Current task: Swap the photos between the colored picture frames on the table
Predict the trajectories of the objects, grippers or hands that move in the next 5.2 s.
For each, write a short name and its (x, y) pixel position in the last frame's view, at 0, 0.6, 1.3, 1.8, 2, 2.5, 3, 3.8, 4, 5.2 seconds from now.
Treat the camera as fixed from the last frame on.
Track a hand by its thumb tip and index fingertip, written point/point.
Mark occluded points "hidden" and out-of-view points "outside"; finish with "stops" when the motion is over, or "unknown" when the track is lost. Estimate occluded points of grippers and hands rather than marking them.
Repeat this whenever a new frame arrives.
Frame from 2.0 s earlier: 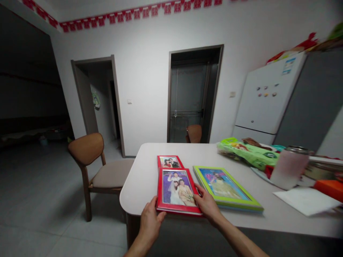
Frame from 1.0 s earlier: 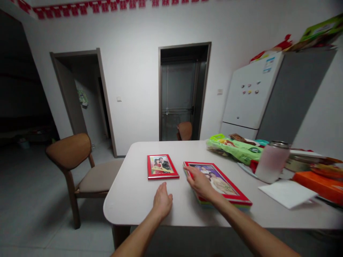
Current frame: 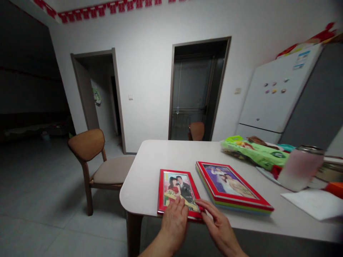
red frame for couple portrait: (178, 192) (169, 172) (168, 197) (168, 197) (168, 197) (170, 199) (170, 199) (168, 197) (169, 199) (175, 198)
brown frame backing board: hidden hidden (165, 196) (164, 195) (164, 194) (166, 198) (166, 198) (163, 196) (162, 197) (156, 189)
photo of couple in red dress and dark suit: (178, 190) (166, 170) hidden hidden hidden hidden hidden hidden hidden hidden
left hand: (186, 222)/(190, 207) (168, 194)/(165, 183) (155, 215)/(152, 207) (159, 224)/(158, 201) (162, 228)/(161, 204) (161, 232)/(161, 212) (161, 229)/(160, 206) (162, 231)/(161, 207) (163, 232)/(161, 209) (151, 196)/(150, 184)
right hand: (201, 212)/(194, 202) (175, 201)/(177, 179) (183, 229)/(171, 212) (175, 217)/(168, 211) (169, 213)/(165, 213) (178, 195)/(175, 193) (181, 191)/(179, 195) (157, 188)/(157, 189) (163, 182)/(163, 183) (167, 193)/(165, 186)

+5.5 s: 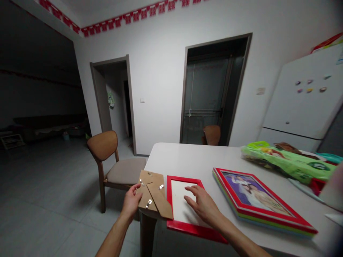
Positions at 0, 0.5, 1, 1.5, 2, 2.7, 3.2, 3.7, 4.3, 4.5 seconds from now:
photo of couple in red dress and dark suit: (189, 203) (191, 204) (194, 196) (165, 194) (168, 200) (169, 199) (174, 188) (204, 204) (199, 202) (196, 202)
left hand: (142, 193)/(142, 184) (141, 199)/(141, 187) (210, 224)/(200, 197) (155, 195)/(153, 186) (153, 209)/(154, 200) (168, 225)/(169, 203) (168, 192)/(168, 183) (188, 226)/(183, 202) (187, 231)/(183, 206) (187, 231)/(182, 207)
right hand: (186, 196)/(184, 188) (208, 204)/(206, 193) (209, 195)/(211, 181) (211, 198)/(210, 188) (212, 203)/(210, 197) (179, 197)/(177, 193) (187, 189)/(183, 188) unknown

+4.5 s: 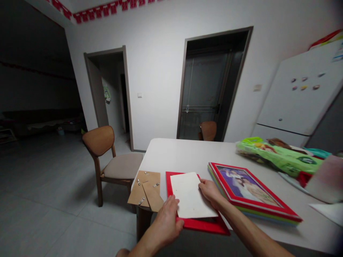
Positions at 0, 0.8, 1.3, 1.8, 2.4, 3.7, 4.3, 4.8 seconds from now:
brown frame backing board: (146, 189) (146, 189) (146, 189) (147, 188) (188, 197) stops
left hand: (182, 222)/(178, 200) (189, 227)/(184, 213) (185, 227)/(181, 202) (137, 207)/(138, 192) (187, 220)/(183, 203) (187, 229)/(181, 206) stops
right hand: (201, 186)/(193, 183) (196, 190)/(198, 184) (193, 197)/(191, 191) (151, 205)/(152, 192) (208, 213)/(199, 199) (199, 195)/(194, 190) (196, 211)/(188, 205) (193, 225)/(185, 220)

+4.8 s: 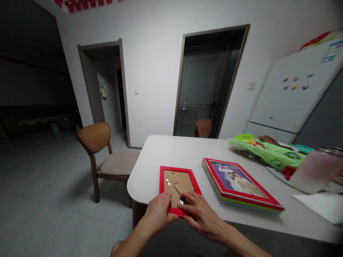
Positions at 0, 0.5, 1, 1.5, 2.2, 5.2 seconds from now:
red frame for couple portrait: (181, 191) (182, 194) (181, 194) (181, 196) (181, 197) (184, 153)
brown frame backing board: (180, 189) (180, 191) (178, 194) (179, 196) (180, 196) hidden
left hand: (181, 218)/(174, 200) (178, 223)/(174, 204) (178, 225)/(173, 204) (177, 229)/(172, 201) (180, 233)/(175, 203) (172, 150)/(167, 146)
right hand: (185, 216)/(178, 211) (173, 190)/(168, 186) (172, 184)/(169, 183) (175, 174)/(177, 176) (176, 174)/(176, 176) (201, 152)/(203, 148)

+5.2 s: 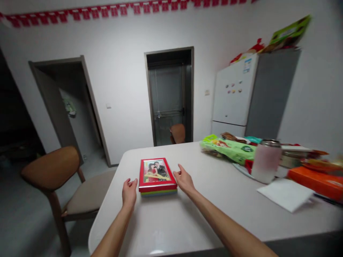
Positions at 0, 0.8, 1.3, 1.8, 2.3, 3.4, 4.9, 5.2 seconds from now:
red frame for couple portrait: (156, 173) (156, 173) (154, 175) (157, 205) outside (166, 240) (163, 239) (162, 242)
brown frame backing board: hidden hidden hidden hidden outside (164, 244) (159, 243) (158, 243)
photo of couple in red dress and dark suit: (156, 171) (156, 171) (153, 173) (160, 204) hidden hidden hidden hidden
left hand: (140, 175)/(135, 172) (134, 160)/(147, 177) (141, 196)/(145, 207) (153, 220)/(153, 206) outside (148, 254)/(142, 222) (143, 252)/(141, 223) (143, 249)/(142, 223)
right hand: (172, 169)/(174, 163) (161, 160)/(158, 178) (156, 192)/(153, 185) (162, 202)/(160, 184) (190, 248)/(177, 232) (182, 229)/(177, 224) (157, 208)/(155, 205) (147, 231)/(146, 227)

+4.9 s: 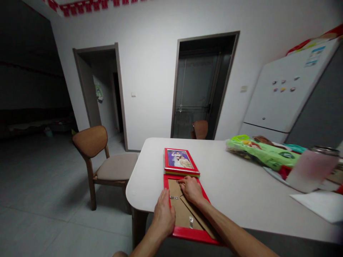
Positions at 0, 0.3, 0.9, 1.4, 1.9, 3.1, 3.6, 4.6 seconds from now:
red frame for couple portrait: (188, 205) (188, 205) (189, 204) (189, 204) (191, 207) (198, 207) (198, 204) (197, 208)
brown frame backing board: (186, 205) (187, 204) (188, 202) (189, 203) (188, 199) (145, 197) stops
photo of couple in red dress and dark suit: hidden hidden hidden hidden hidden (196, 203) (175, 191) (170, 201)
left hand: (171, 208)/(169, 189) (171, 206)/(170, 190) (171, 205)/(168, 188) (171, 205)/(169, 188) (174, 199)/(170, 185) (176, 209)/(172, 190) (170, 198)/(171, 182) (160, 218)/(159, 201)
right hand: (181, 183)/(179, 182) (175, 195)/(173, 194) (196, 219)/(187, 214) (192, 218)/(187, 209) (193, 200)/(187, 190) (213, 198)/(214, 187) (213, 195)/(212, 185) (203, 196)/(200, 186)

